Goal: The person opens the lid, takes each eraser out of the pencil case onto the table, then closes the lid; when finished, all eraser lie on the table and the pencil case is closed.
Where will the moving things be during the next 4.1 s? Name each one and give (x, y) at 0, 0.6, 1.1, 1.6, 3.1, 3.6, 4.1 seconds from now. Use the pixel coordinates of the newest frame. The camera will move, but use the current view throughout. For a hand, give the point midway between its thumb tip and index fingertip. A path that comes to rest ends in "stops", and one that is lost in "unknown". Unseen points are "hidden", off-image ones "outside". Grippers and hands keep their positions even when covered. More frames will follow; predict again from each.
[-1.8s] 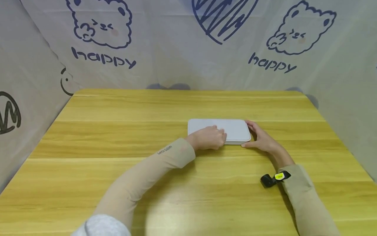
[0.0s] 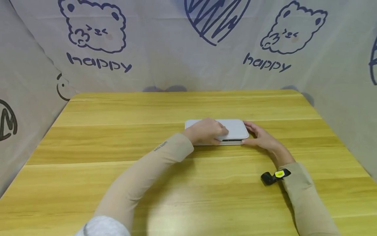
white pencil case lid: (217, 129) (217, 126) (218, 123) (217, 116) (214, 107) stops
left hand: (218, 139) (218, 134) (218, 128) (218, 116) (203, 110) stops

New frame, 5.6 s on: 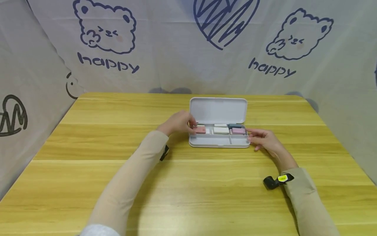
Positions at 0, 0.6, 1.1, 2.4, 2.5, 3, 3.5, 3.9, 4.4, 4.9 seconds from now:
salmon pink eraser: (200, 130) (199, 129) (199, 129) (193, 121) (190, 119) (183, 121) (182, 124) (181, 124) (181, 124) hidden
left hand: (195, 131) (193, 131) (193, 130) (188, 117) (186, 116) (178, 118) (177, 121) (176, 122) (178, 120) (187, 122)

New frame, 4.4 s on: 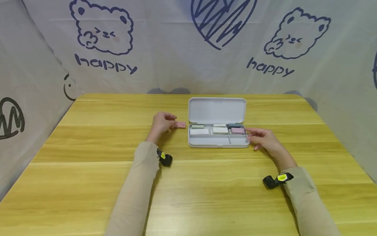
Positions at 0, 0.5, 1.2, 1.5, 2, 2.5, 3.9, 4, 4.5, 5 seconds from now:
pale green eraser: (197, 126) (197, 126) (197, 127) (197, 126) (198, 127) (198, 126) (189, 121) (186, 121) (174, 117) (167, 121)
left hand: (177, 120) (186, 123) (191, 126) (191, 126) (192, 127) (192, 126) (185, 118) (182, 117) (169, 114) (163, 118)

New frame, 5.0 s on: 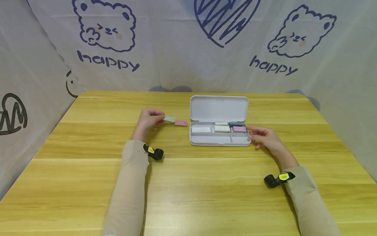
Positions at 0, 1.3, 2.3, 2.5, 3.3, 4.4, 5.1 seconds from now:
left hand: (164, 116) (165, 114) (190, 119) (193, 123) (194, 129) (195, 130) (196, 127)

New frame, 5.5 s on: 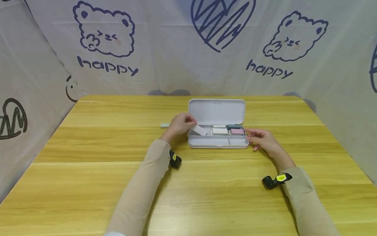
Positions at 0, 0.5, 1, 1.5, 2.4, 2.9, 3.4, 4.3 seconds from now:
long white eraser: (199, 130) (194, 125) (185, 122) (171, 119) (154, 121) (150, 123) stops
left hand: (194, 123) (189, 118) (179, 116) (166, 113) (148, 115) (144, 117) (145, 118) (141, 119)

